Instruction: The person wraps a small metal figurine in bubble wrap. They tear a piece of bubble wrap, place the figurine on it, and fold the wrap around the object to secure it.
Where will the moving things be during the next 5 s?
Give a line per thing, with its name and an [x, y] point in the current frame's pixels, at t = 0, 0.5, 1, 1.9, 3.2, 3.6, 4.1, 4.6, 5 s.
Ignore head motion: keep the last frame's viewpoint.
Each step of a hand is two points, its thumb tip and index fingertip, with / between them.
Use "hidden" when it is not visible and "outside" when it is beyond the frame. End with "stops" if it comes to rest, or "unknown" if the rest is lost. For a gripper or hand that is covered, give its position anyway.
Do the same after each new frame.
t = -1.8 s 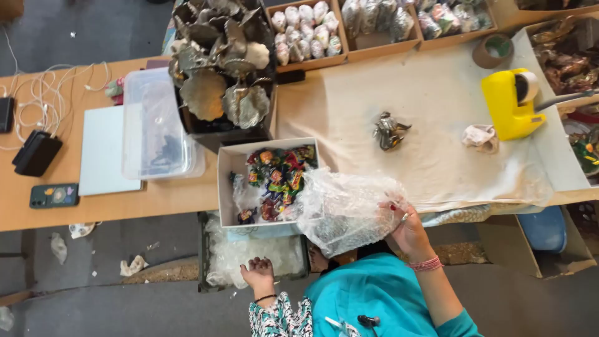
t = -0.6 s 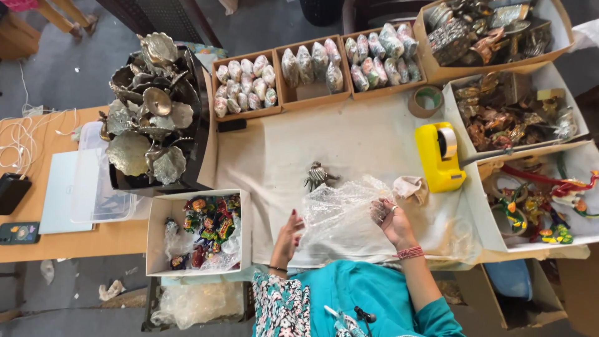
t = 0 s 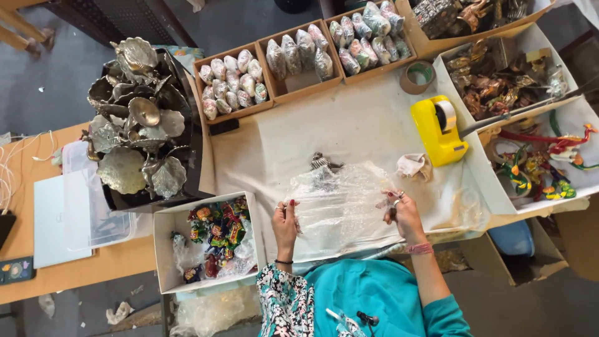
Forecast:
clear bubble wrap sheet: [339, 204] [346, 192] [349, 186] [350, 189] [350, 189] [351, 189] [329, 199] [339, 238] [350, 225]
left hand: [290, 201]/[297, 206] [311, 202]/[309, 203] [316, 206]/[309, 200] [315, 212]/[306, 204] [309, 217]/[314, 215] [310, 219]/[311, 216] [324, 208]/[327, 202] [329, 212]/[338, 197] [328, 206]/[323, 192]
right hand: [391, 195]/[384, 192] [386, 182]/[395, 176] [380, 208]/[372, 197] [324, 191]/[315, 190] [325, 192]/[315, 193] [326, 193]/[315, 192] [348, 198]/[330, 182] [369, 223]/[357, 203] [370, 206]/[377, 201]

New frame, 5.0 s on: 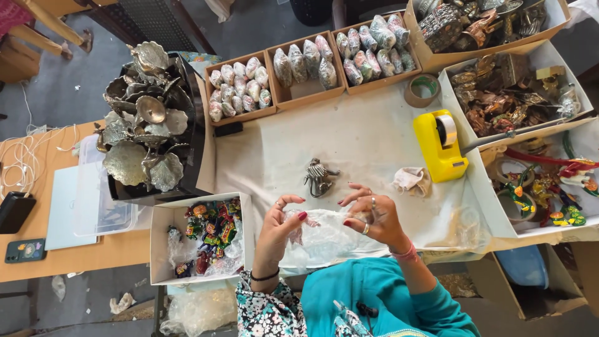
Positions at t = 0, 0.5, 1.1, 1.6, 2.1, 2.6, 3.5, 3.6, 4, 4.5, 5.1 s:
clear bubble wrap sheet: [323, 239] [332, 241] [332, 240] [332, 242] [334, 258] [307, 234] [287, 244] [292, 244] [310, 245] [307, 241] [300, 244]
left hand: [303, 217]/[303, 203] [315, 228]/[318, 224] [310, 221]/[305, 214] [299, 215]/[307, 206] [339, 229]/[346, 228] [326, 217]/[336, 218] [311, 209]/[317, 198] [321, 210]/[327, 200] [319, 211]/[333, 208] [325, 211]/[329, 205] [323, 214]/[331, 223]
right hand: [345, 222]/[351, 217] [353, 217]/[358, 214] [353, 219]/[356, 217] [359, 226]/[359, 213] [352, 215]/[353, 211] [354, 211]/[351, 209] [353, 213]/[343, 212] [334, 230]/[335, 227] [345, 222]/[345, 222] [354, 214]/[354, 216] [342, 227]/[344, 217]

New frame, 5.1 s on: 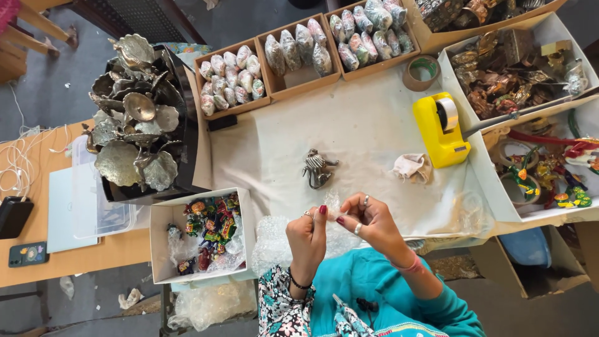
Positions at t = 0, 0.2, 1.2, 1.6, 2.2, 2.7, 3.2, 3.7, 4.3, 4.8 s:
clear bubble wrap sheet: [299, 239] [300, 239] [304, 237] [314, 231] [281, 235] [285, 234] [285, 227] [267, 213] [275, 211] [322, 243]
left hand: [322, 207]/[330, 217] [326, 208]/[335, 218] [327, 212]/[338, 212] [309, 203]/[323, 205] [311, 205]/[324, 219] [325, 203]/[331, 203] [306, 187]/[314, 190] [305, 189]/[304, 182] [302, 207]/[315, 192] [314, 220]/[324, 219]
right hand: [342, 220]/[343, 210] [344, 216]/[348, 206] [350, 202]/[349, 204] [340, 223]/[334, 212] [342, 210]/[348, 195] [335, 212]/[334, 207] [340, 260]/[334, 260] [466, 223]/[472, 224] [463, 203]/[471, 203] [351, 251]/[334, 212]

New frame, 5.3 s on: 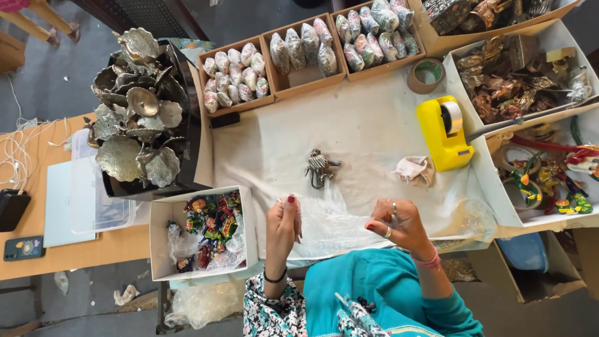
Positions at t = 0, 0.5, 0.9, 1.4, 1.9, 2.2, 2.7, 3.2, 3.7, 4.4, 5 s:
clear bubble wrap sheet: [329, 225] [344, 220] [290, 222] [284, 231] [323, 218] [331, 219] [317, 226] [328, 234] [304, 233] [331, 216] [320, 229]
left hand: [290, 201]/[300, 212] [319, 211]/[318, 209] [331, 220]/[327, 218] [328, 227]/[324, 225] [324, 198]/[322, 189] [324, 197]/[326, 192] [325, 198]/[329, 192] [338, 204]/[338, 191] [334, 194]/[329, 198] [299, 228]/[305, 226] [325, 206]/[332, 207]
right hand: [368, 227]/[376, 226] [385, 196]/[388, 195] [351, 230]/[354, 200] [344, 250]/[356, 239] [363, 212]/[368, 215] [354, 206]/[347, 202] [350, 210]/[348, 207] [347, 203]/[347, 199] [341, 218]/[343, 214] [369, 210]/[364, 211] [359, 232]/[368, 216]

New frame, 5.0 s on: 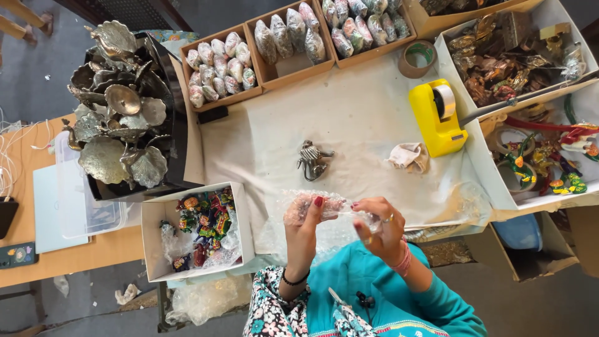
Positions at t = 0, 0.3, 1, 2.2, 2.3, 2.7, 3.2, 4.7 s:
clear bubble wrap sheet: [314, 223] [314, 221] [315, 203] [326, 204] [327, 205] [331, 209] [321, 211] [317, 232]
left hand: [317, 199]/[325, 199] [314, 198]/[323, 197] [349, 208]/[345, 202] [332, 206]/[339, 214] [337, 209]/[341, 212] [350, 225]/[343, 219] [341, 211]/[343, 209] [371, 263]/[380, 246]
right hand: [353, 223]/[361, 207] [346, 205]/[352, 196] [355, 198]/[354, 192] [347, 212]/[346, 202] [348, 209]/[347, 200] [366, 196]/[365, 194] [347, 210]/[352, 195] [383, 204]/[378, 208]

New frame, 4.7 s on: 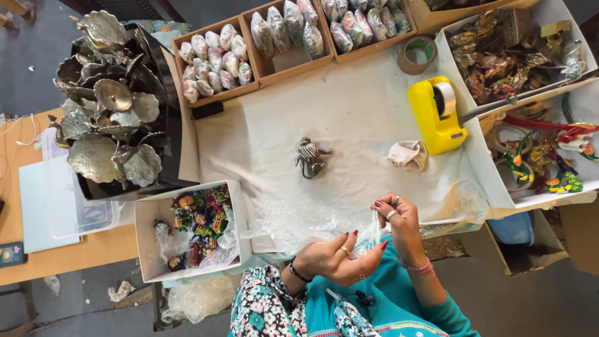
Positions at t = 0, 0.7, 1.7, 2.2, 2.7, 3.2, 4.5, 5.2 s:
clear bubble wrap sheet: [314, 232] [315, 220] [328, 169] [333, 163] [331, 171] [330, 187] [343, 187] [342, 188]
left hand: [368, 263]/[378, 246] [302, 178]/[308, 179] [298, 157]/[291, 153] [297, 159]/[301, 158] [277, 163]/[284, 161] [273, 159]/[272, 161] [293, 175]/[294, 183] [293, 185]/[297, 178]
right hand: [380, 203]/[375, 207] [488, 204]/[487, 204] [361, 148]/[359, 148] [363, 132]/[359, 135] [369, 154]/[366, 158] [374, 145]/[372, 153] [319, 199]/[307, 182] [318, 201]/[306, 181]

